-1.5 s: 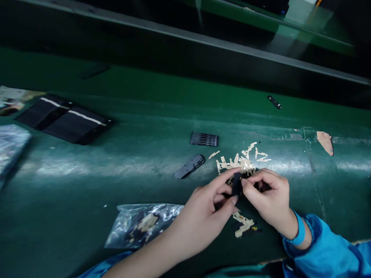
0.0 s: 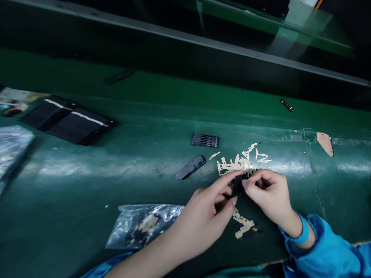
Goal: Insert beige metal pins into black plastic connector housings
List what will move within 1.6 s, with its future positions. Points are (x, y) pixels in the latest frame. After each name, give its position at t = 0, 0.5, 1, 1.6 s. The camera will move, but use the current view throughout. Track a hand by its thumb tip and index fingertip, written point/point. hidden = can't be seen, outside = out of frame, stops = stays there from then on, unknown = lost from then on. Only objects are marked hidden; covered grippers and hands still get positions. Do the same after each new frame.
right hand: (246, 183)/(247, 190) (246, 184)/(245, 186) (246, 184)/(247, 187) (239, 190)/(248, 196)

